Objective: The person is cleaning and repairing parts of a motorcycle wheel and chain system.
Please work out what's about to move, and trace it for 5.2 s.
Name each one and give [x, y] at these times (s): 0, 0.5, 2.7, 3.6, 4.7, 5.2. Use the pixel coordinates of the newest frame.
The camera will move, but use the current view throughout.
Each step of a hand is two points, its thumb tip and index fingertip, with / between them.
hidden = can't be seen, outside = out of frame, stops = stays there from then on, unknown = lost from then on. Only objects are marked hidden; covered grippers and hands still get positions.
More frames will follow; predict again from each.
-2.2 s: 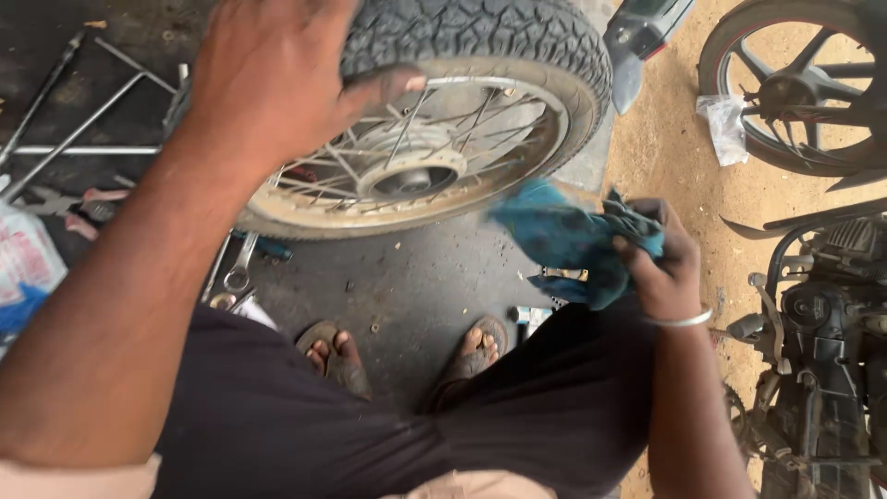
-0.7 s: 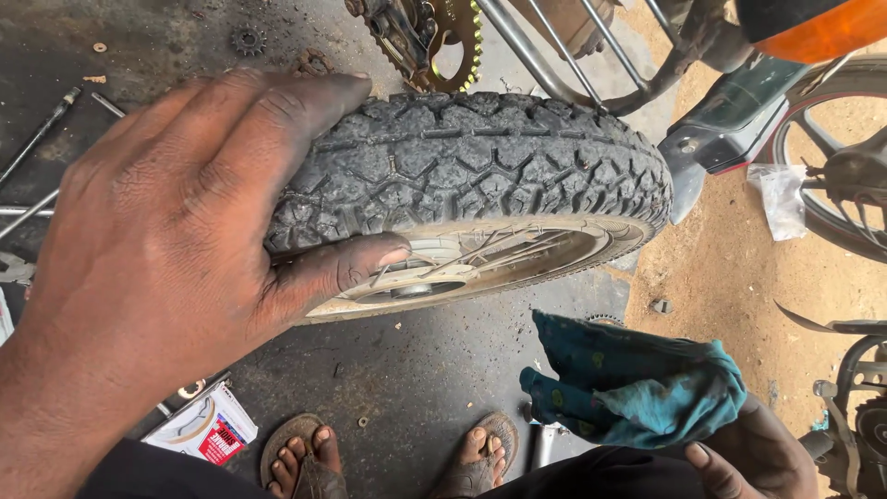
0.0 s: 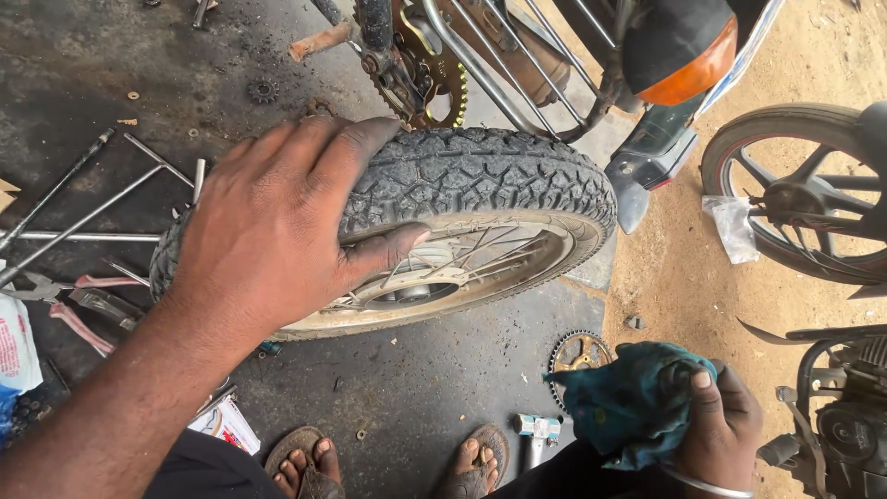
spoked motorcycle wheel with tyre: [395, 233] [413, 223] hidden [258, 191] [224, 257] [224, 257]
teal cleaning rag: [635, 402] [645, 414] [614, 331] [506, 295] hidden [353, 295]
left hand: [417, 245]/[372, 128] [411, 234]/[341, 83] unknown
right hand: [705, 373]/[684, 374] [705, 395]/[702, 404] [639, 292]/[649, 286] [529, 311]/[544, 256] [355, 236]/[354, 220] [466, 294]/[464, 281]

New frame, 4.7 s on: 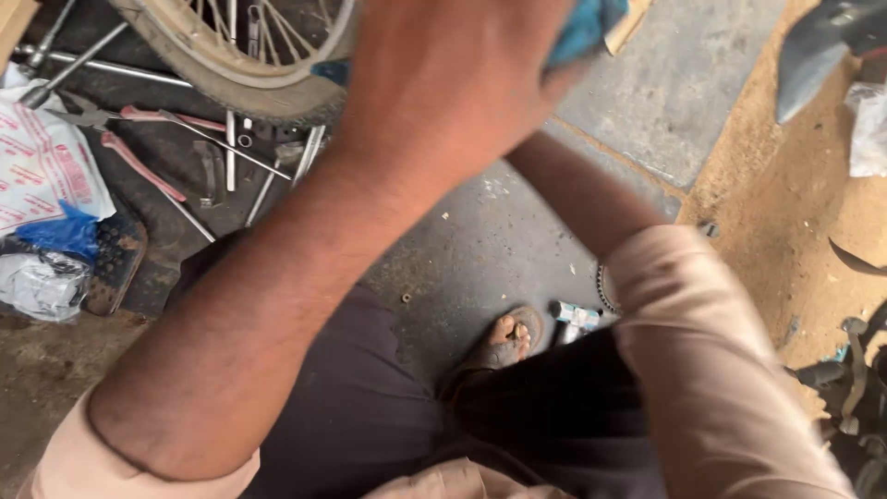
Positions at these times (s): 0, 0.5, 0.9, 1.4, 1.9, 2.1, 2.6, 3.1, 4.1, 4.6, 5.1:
teal cleaning rag: hidden [423, 170] [512, 199] [326, 176] [314, 194] [300, 199] [295, 207] [378, 234] [473, 178] [496, 200] [561, 286]
round metal brake plate with lever: [404, 71] [404, 71] [565, 239] [578, 231] [587, 205] [618, 183] [590, 202] [588, 215] [674, 169] [641, 180] [677, 214]
right hand: [422, 90]/[422, 68] [540, 179]/[540, 162] [522, 218]/[500, 206] [561, 262]/[519, 192] [552, 243]/[550, 181] [554, 217]/[580, 164] [540, 228]/[559, 188] [550, 218]/[555, 204] [598, 186]/[585, 188] [606, 184]/[591, 200] [603, 198]/[596, 197]

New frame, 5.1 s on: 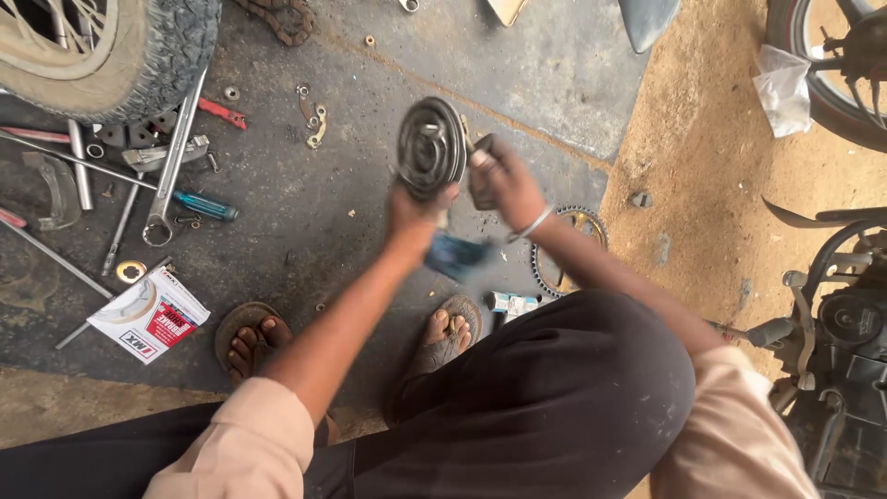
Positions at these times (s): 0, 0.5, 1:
teal cleaning rag: [455, 255] [466, 261] [481, 271]
round metal brake plate with lever: [431, 148] [416, 169] [415, 183]
left hand: [449, 190]/[433, 169] [436, 182]/[434, 188] [424, 184]/[447, 203]
right hand: [477, 154]/[473, 154] [449, 164]/[451, 156] [442, 163]/[443, 165]

